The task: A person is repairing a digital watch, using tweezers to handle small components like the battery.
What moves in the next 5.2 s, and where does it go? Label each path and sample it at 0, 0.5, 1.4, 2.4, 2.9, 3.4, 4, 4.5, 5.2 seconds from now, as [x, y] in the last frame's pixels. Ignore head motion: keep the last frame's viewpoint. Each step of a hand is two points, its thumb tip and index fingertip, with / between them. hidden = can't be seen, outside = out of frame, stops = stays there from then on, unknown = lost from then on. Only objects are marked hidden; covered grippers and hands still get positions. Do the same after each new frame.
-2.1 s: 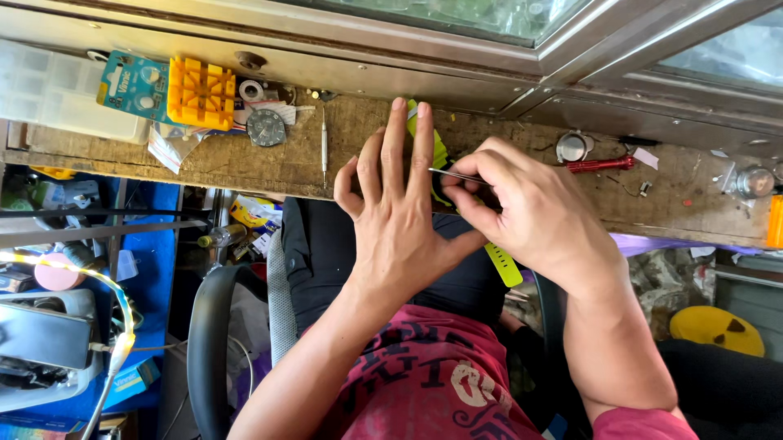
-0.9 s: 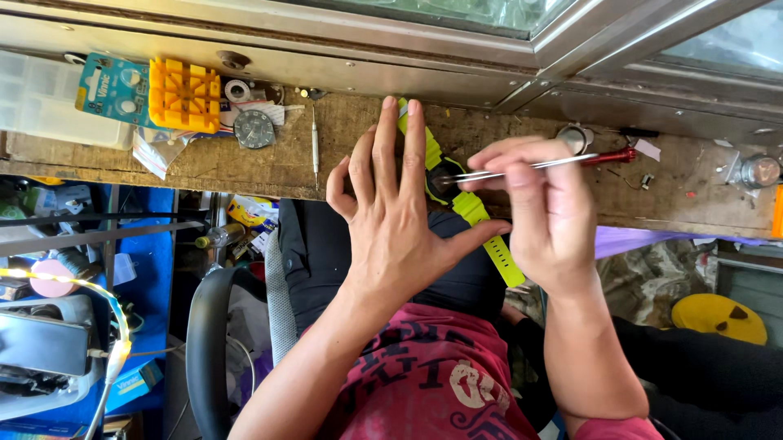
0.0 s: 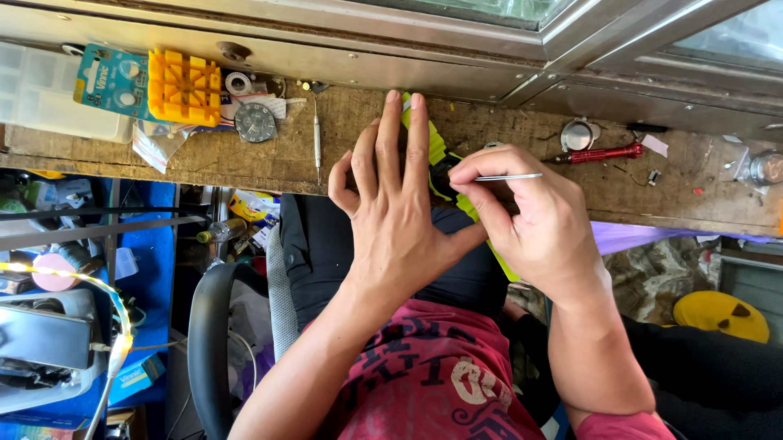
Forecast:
metal tweezers: [497, 178] [499, 172] [510, 172] [535, 192] [546, 186] [532, 186] [530, 183] [527, 172] [596, 160]
left hand: [488, 207]/[417, 104] [489, 208]/[417, 104] [502, 212]/[417, 103] [501, 204]/[432, 109] [508, 205]/[427, 102] [504, 197]/[423, 102] [502, 194]/[420, 101] [503, 200]/[421, 101] [515, 216]/[419, 102]
right hand: [463, 181]/[461, 177] [463, 178]/[463, 175] [468, 187]/[467, 179] [487, 188]/[498, 185] [499, 179]/[507, 179] [489, 171]/[498, 176] [489, 169]/[495, 174] [484, 160]/[490, 158] [567, 141]/[536, 136]

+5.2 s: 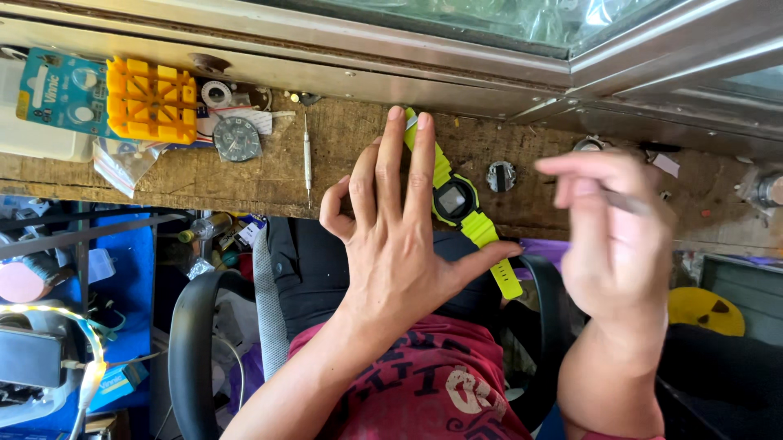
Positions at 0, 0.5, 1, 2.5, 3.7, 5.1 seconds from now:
metal tweezers: [618, 199] [542, 188] [525, 189] [496, 213] [559, 183] [547, 179]
round silver watch module: [500, 176] [496, 175] [496, 173] [456, 197] [459, 199] [462, 201]
left hand: [523, 248]/[423, 123] [524, 248]/[422, 123] [523, 247]/[423, 124] [479, 230]/[421, 124] [517, 248]/[420, 127] [519, 248]/[419, 127]
right hand: [587, 176]/[551, 166] [501, 181]/[502, 174] [501, 184]/[508, 172] [457, 219]/[472, 194] [527, 193]/[530, 177] [516, 184]/[520, 171]

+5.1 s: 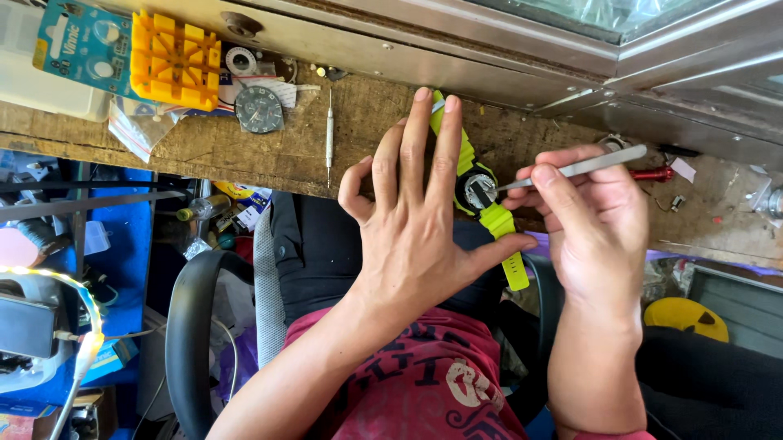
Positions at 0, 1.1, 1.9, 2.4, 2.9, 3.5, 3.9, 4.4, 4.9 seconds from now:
metal tweezers: [573, 170] [572, 171] [570, 168] [578, 181] [579, 170] [580, 182] [590, 174] [587, 175] [599, 166]
right hand: [540, 174]/[545, 161] [533, 174]/[539, 167] [531, 173]/[538, 164] [534, 180]/[544, 174] [531, 169]/[543, 164] [530, 177]/[539, 171] [552, 172]/[562, 162] [540, 172]/[538, 164] [574, 163]/[566, 160]

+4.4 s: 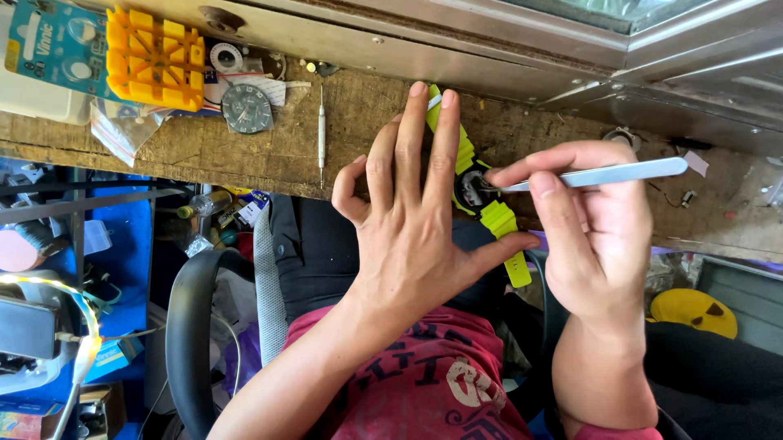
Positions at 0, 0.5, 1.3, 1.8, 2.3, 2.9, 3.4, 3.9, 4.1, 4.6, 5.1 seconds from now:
metal tweezers: [592, 177] [605, 168] [528, 181] [542, 171] [517, 174] [513, 170] [519, 177] [567, 179] [628, 169] [657, 187] [602, 212]
round silver watch module: [476, 187] [475, 187] [471, 184] [482, 182] [475, 183] [471, 183] [472, 182] [477, 183] [479, 183] [487, 182] [491, 183]
left hand: [545, 235]/[446, 102] [542, 239]/[448, 102] [500, 217]/[447, 102] [503, 215]/[446, 102] [472, 199]/[446, 100] [466, 200]/[444, 98] [472, 200]/[443, 97] [518, 212]/[460, 102] [544, 234]/[463, 172] [542, 240]/[481, 177] [541, 225]/[483, 175]
right hand: [542, 175]/[540, 165] [578, 166]/[569, 162] [486, 199]/[487, 185] [494, 198]/[504, 186] [483, 198]/[493, 187] [478, 201]/[488, 190] [477, 197]/[488, 189] [495, 201]/[515, 161] [598, 185]/[570, 144] [645, 190]/[597, 161] [546, 196]/[565, 196]

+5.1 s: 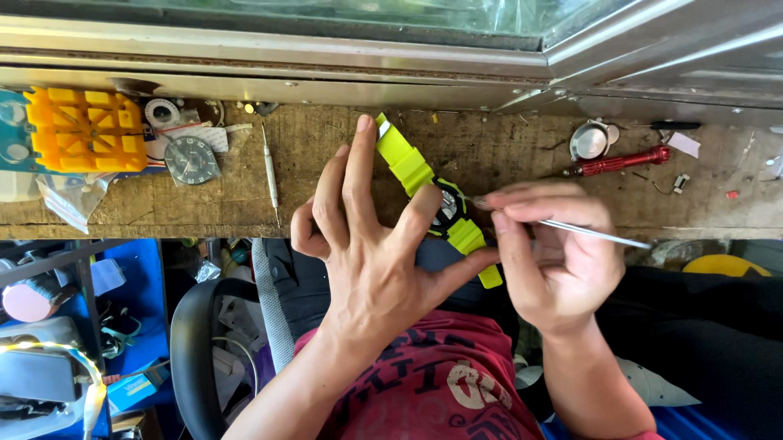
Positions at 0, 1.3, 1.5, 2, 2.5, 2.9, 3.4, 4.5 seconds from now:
metal tweezers: [563, 226] [547, 205] [543, 241] [543, 234] [546, 208] [541, 219] [552, 238] [539, 241]
left hand: [503, 243]/[435, 199] [491, 227]/[430, 198] [482, 222]/[429, 191] [482, 217]/[432, 192] [495, 231]/[426, 194] [487, 227]/[430, 201] [489, 230]/[428, 207] [480, 229]/[424, 208]
right hand: [505, 211]/[522, 212] [489, 202]/[507, 194] [486, 215]/[500, 215] [484, 210]/[500, 210] [491, 204]/[510, 205] [486, 213]/[500, 207] [497, 223]/[512, 220] [482, 226]/[490, 224]

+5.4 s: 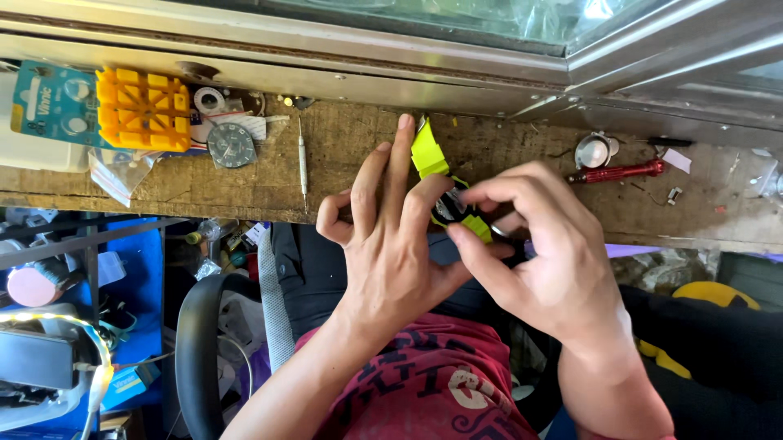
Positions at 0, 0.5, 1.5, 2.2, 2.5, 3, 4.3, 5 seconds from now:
metal tweezers: [502, 230] [474, 195] [473, 172] [471, 179] [466, 187] [612, 178] [521, 160] [526, 162]
left hand: [470, 221]/[440, 187] [449, 222]/[440, 186] [483, 227]/[433, 176] [495, 232]/[434, 174] [488, 231]/[430, 179] [512, 249]/[427, 182] [510, 253]/[427, 182] [502, 271]/[441, 174]
right hand: [457, 224]/[466, 203] [451, 215]/[463, 196] [452, 222]/[453, 197] [455, 215]/[462, 185] [459, 215]/[453, 184] [575, 188]/[540, 163] [504, 164]/[496, 153] [508, 167]/[500, 158]

